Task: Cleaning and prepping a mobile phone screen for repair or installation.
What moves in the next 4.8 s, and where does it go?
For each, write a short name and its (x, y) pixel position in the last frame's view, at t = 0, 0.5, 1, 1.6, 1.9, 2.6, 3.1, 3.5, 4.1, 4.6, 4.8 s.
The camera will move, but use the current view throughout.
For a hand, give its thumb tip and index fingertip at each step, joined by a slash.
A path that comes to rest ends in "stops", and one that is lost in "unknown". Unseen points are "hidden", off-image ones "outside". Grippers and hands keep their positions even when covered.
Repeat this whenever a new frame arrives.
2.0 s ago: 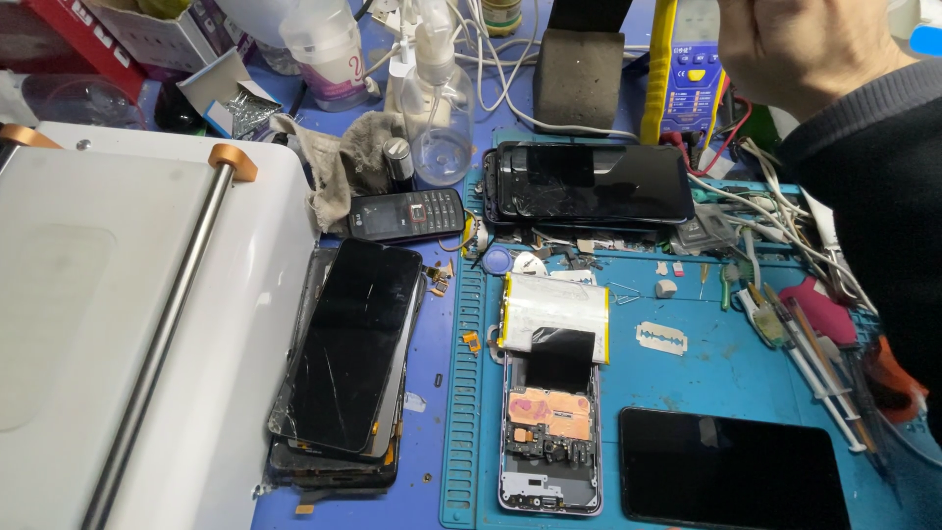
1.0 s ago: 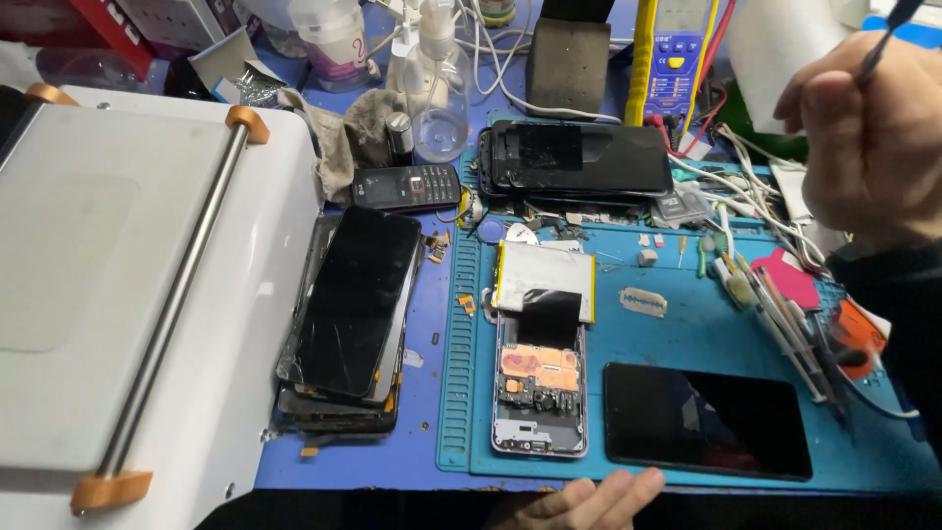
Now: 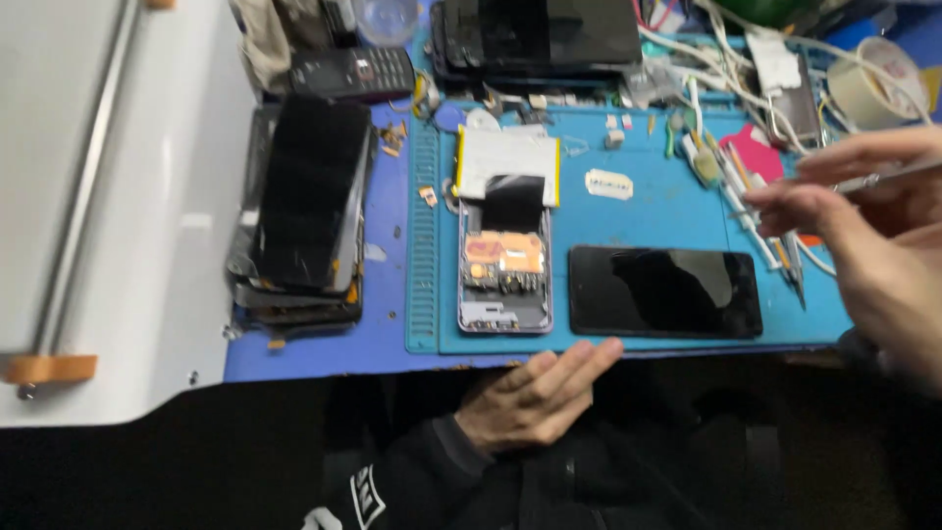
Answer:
metal scraper tool: (861, 181) (854, 382) (819, 360) (776, 355) (782, 358) (758, 354) (739, 353) (743, 350) (712, 350) (711, 352) (724, 357)
black phone screen: (664, 291) (664, 291) (664, 291) (664, 291) (664, 291) (638, 304) (637, 302) (633, 303) (629, 302) stops
left hand: (585, 384)/(568, 381) (561, 405)/(571, 395) (563, 402)/(566, 398) (558, 391)/(552, 403) (562, 393)/(551, 407) (556, 390)/(551, 407) (560, 391)/(552, 407) (563, 394)/(553, 405) (556, 389)/(553, 399) (558, 391)/(552, 397) (556, 390)/(548, 404)
right hand: (796, 178)/(791, 180) (796, 361)/(826, 360) (779, 351)/(792, 350) (730, 349)/(744, 350) (737, 335)/(757, 346) (708, 345)/(736, 346) (691, 336)/(720, 342) (699, 332)/(718, 336) (664, 335)/(698, 338) (670, 339)/(693, 338) (676, 340)/(692, 356)

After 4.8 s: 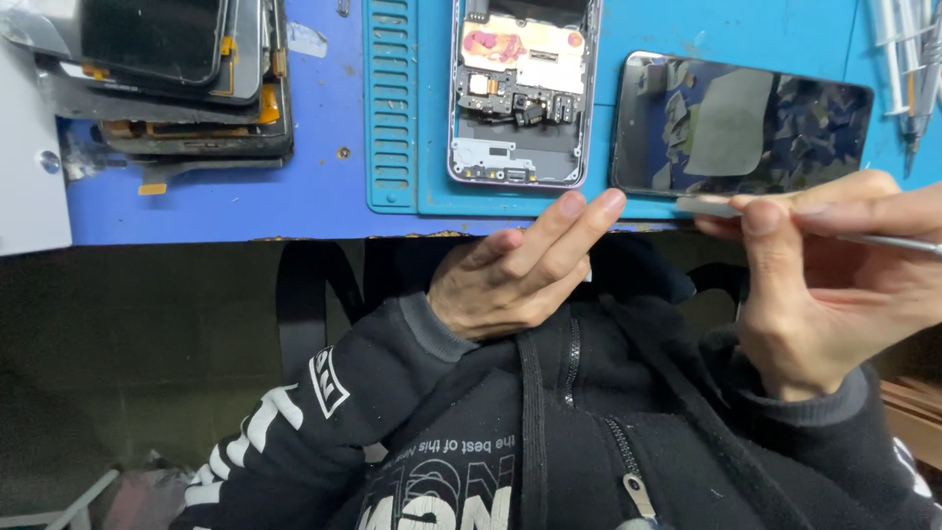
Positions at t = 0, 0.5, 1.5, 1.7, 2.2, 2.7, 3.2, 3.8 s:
metal scraper tool: (827, 230) (821, 221) (795, 197) (786, 196) (772, 194) (760, 193) (764, 193) (825, 211)
black phone screen: (740, 131) (737, 132) (726, 109) (723, 110) (725, 111) (724, 112) (730, 111) (745, 121)
left hand: (560, 244)/(542, 258) (560, 249)/(542, 262) (568, 252)/(538, 274) (569, 255)/(539, 277) (568, 254)/(545, 265) stops
right hand: (759, 197)/(775, 222) (773, 185)/(807, 191) (736, 181)/(756, 180) (731, 163)/(764, 169) (710, 160)/(761, 164) (702, 158)/(752, 163) (697, 173)/(748, 173) (768, 184)/(793, 186)

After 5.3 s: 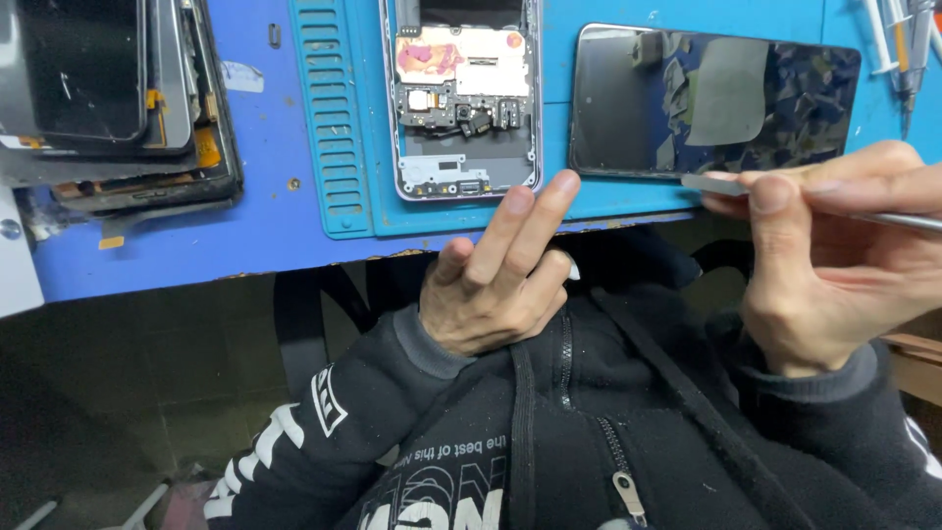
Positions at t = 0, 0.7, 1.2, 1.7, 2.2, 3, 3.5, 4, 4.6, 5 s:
metal scraper tool: (836, 209) (835, 210) (917, 21) hidden hidden hidden hidden hidden outside outside
white cleaning wipe: (571, 269) (591, 268) (612, 311) (591, 274) (572, 240) hidden hidden (20, 401) (562, 351) (901, 164)
black phone screen: (712, 106) (750, 82) stops
left hand: (537, 254)/(526, 272) (537, 264)/(540, 271) (562, 303)/(582, 278) (564, 263)/(579, 244) (537, 257)/(550, 233) unknown
right hand: (778, 194)/(806, 196) (795, 187)/(824, 194) outside unknown

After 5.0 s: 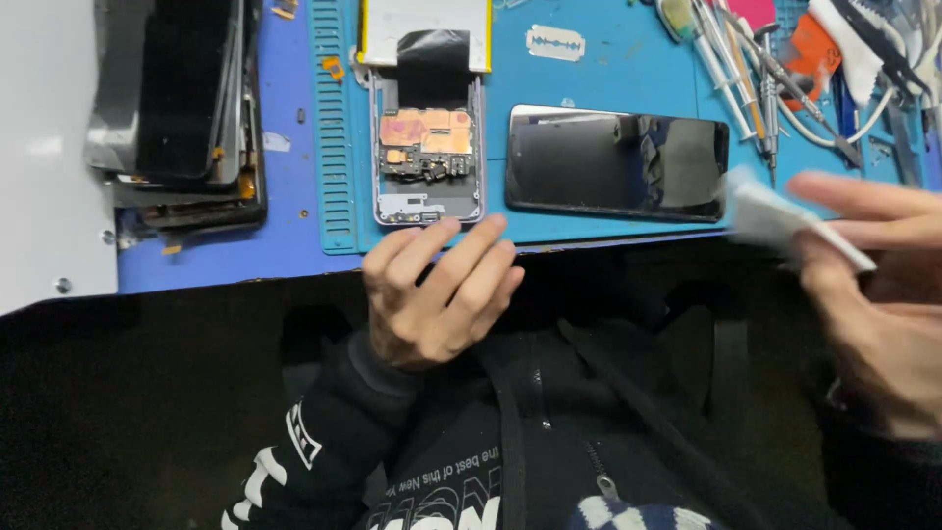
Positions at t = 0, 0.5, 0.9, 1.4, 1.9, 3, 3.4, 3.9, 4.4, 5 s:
white cleaning wipe: (777, 218) (712, 196) (577, 183) (546, 178) (571, 173) (524, 136) (529, 172) (523, 167) (581, 171) (552, 168)
black phone screen: (615, 163) (620, 176) (600, 179) (570, 168) (565, 172) (560, 176) (550, 169) (549, 168) (548, 165) (555, 159)
left hand: (516, 265)/(501, 243) (540, 262)/(528, 201) (488, 225)/(508, 205) (497, 227)/(499, 197) (498, 241)/(502, 203) (487, 230)/(482, 194) stops
right hand: (797, 252)/(796, 218) (698, 256)/(687, 225) (569, 245)/(554, 208) (542, 239)/(526, 207) (555, 223)/(533, 190) (529, 207)/(503, 163) (536, 212)/(501, 185) (541, 203)/(498, 183) (583, 210)/(550, 198) (565, 218)/(527, 200)

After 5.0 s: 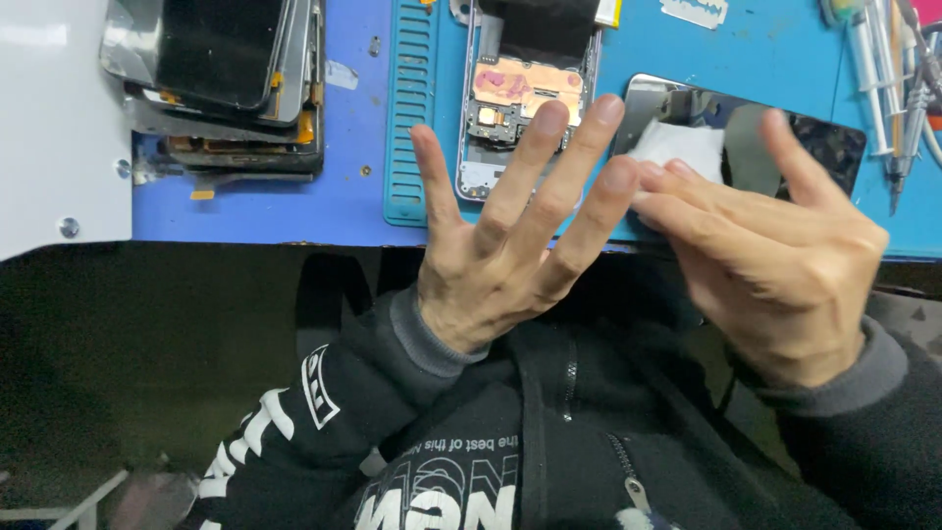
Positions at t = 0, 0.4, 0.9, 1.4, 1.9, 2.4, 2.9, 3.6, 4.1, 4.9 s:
white cleaning wipe: (677, 153) (681, 47) (704, 67) outside (712, 18) (733, 43) (745, 45) (798, 61) (788, 71) (920, 133)
black phone screen: (739, 150) (753, 145) (789, 117) (781, 101) (755, 102) (752, 106) (749, 115) (745, 136) (744, 149) (735, 169)
left hand: (580, 214)/(614, 172) (581, 202)/(617, 154) (605, 185)/(636, 146) (631, 184)/(654, 148) (628, 176)/(643, 151) (635, 186)/(638, 161) (638, 189)/(638, 163) (639, 201)/(635, 173) (627, 213)/(630, 180) (613, 221)/(608, 196)
right hand: (672, 214)/(642, 188) (671, 145)/(637, 83) (692, 156)/(666, 85) (706, 89)/(678, 29) (717, 90)/(676, 43) (755, 104)/(712, 65) (773, 108)/(728, 76) (823, 120)/(772, 83) (849, 127)/(787, 99) (923, 190)/(886, 142)

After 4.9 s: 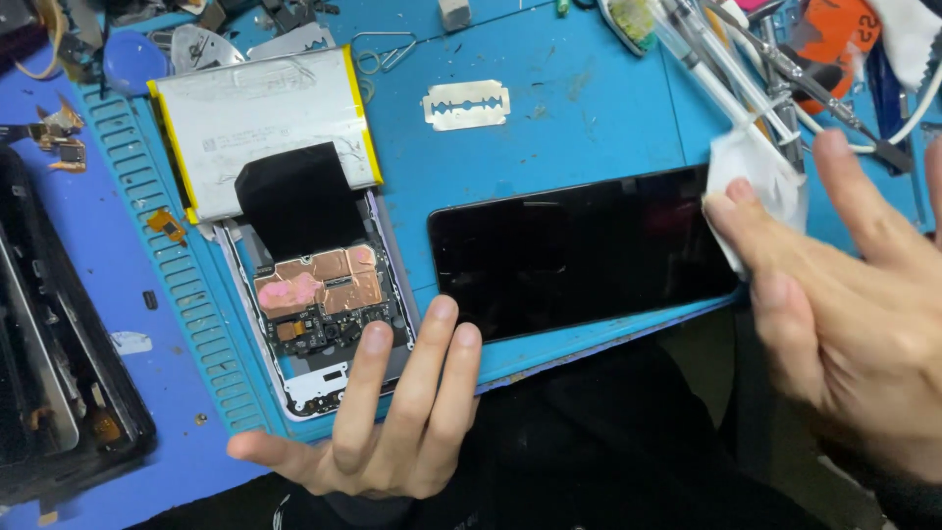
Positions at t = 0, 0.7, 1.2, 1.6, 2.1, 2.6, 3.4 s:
white cleaning wipe: (755, 184) (779, 226) (793, 226) (807, 283) (812, 193) (820, 207) (823, 296)
left hand: (473, 357)/(463, 327) (514, 367)/(464, 338) (508, 363)/(457, 338) (517, 373)/(463, 345) (509, 363)/(458, 345) (511, 361)/(470, 348) (518, 363)/(469, 350)
right hand: (773, 254)/(723, 199) (762, 299)/(732, 231) (775, 320)/(746, 250) (791, 344)/(761, 277) (785, 299)/(762, 224) (799, 275)/(770, 220) (815, 356)/(785, 292)

